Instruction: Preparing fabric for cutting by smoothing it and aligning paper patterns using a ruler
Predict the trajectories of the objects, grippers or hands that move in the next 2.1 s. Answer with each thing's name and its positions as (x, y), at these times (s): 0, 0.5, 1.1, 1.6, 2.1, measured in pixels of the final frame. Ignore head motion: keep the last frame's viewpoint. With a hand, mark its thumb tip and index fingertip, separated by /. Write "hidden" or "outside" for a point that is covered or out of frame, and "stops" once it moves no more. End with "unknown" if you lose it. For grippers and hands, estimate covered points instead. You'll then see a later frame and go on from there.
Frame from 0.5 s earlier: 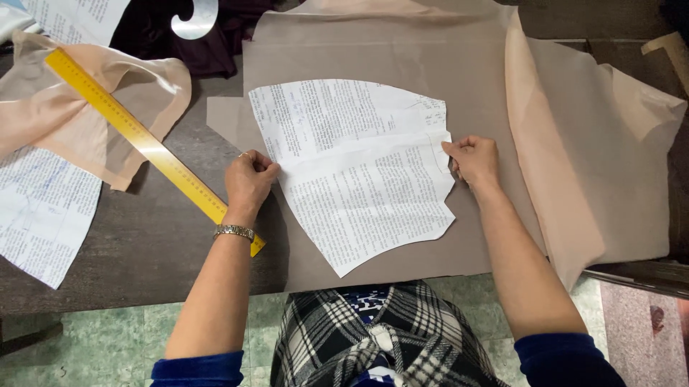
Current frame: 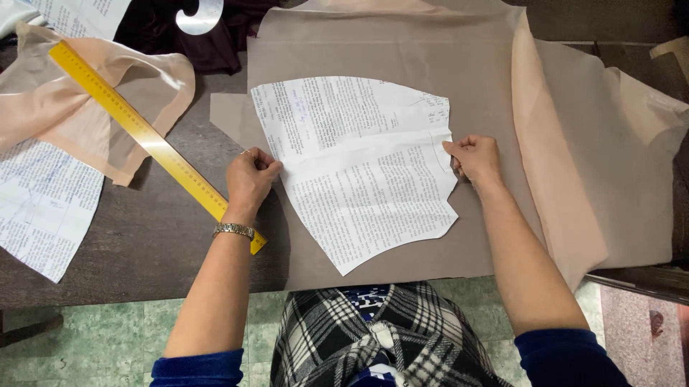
left hand: (280, 168)/(273, 168) (277, 169)/(267, 155) (277, 168)/(267, 139) stops

